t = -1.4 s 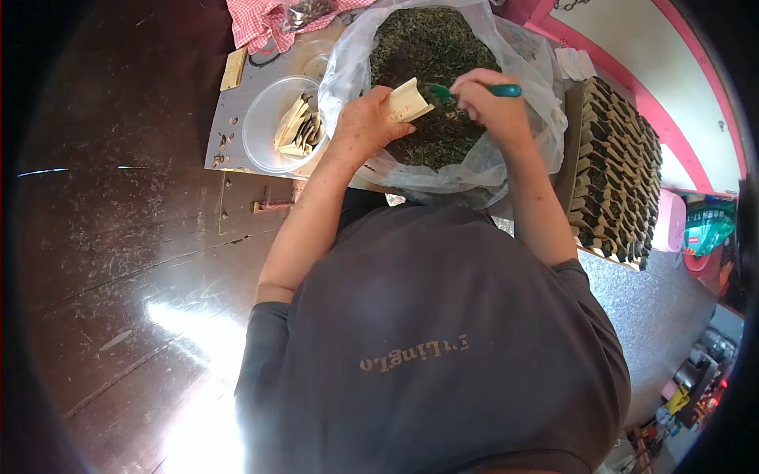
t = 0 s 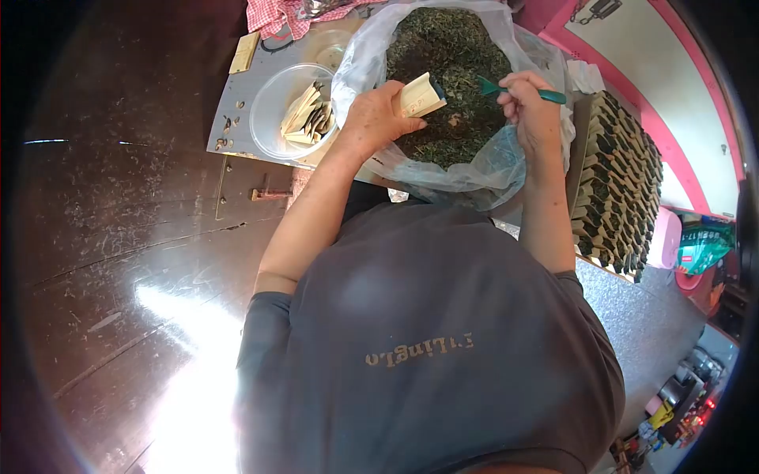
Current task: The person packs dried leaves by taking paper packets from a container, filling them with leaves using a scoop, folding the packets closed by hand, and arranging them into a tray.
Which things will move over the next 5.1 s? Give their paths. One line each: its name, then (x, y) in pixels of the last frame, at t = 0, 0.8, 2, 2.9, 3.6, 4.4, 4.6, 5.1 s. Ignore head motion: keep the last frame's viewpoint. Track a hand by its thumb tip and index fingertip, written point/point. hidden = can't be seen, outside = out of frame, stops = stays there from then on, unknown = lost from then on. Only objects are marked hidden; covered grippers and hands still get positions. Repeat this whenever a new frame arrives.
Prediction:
green plastic scoop: (517, 91) (502, 87) (515, 89) (496, 90) (510, 89) (510, 98) (476, 138) (473, 143)
tan paper packet: (420, 97) (419, 97) (416, 96) (419, 97) (419, 97) (419, 101) (429, 89) (459, 94)
left hand: (420, 125)/(405, 95) (421, 125)/(404, 97) (419, 125)/(402, 97) (421, 126)/(401, 101) (423, 125)/(403, 99) (422, 130)/(405, 100) (445, 115)/(430, 78) (468, 126)/(460, 90)
right hand: (511, 81)/(503, 81) (507, 82)/(497, 80) (508, 82)/(497, 80) (489, 84)/(485, 84) (507, 80)/(497, 78) (507, 98)/(503, 92) (485, 146)/(474, 132) (499, 112)/(497, 72)

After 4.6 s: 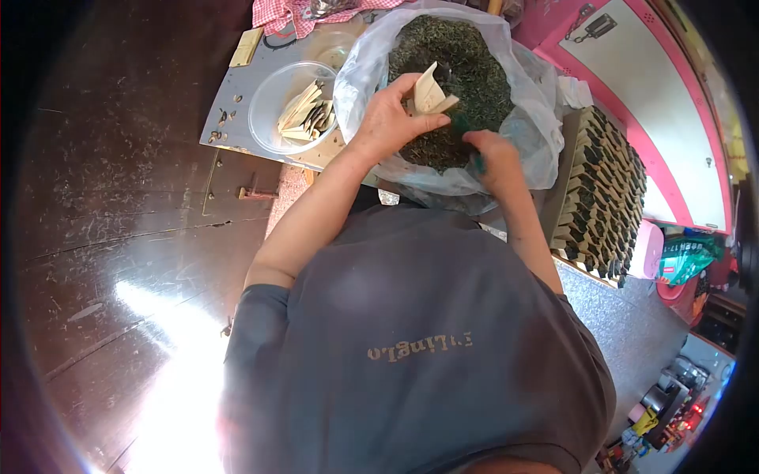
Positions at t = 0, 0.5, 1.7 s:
tan paper packet: (432, 94) (459, 101) (584, 275)
left hand: (445, 120)/(432, 83) (466, 132)/(459, 97) (553, 253)/(562, 254)
right hand: (478, 153)/(469, 139) (498, 118)/(500, 81) (592, 290)/(596, 299)

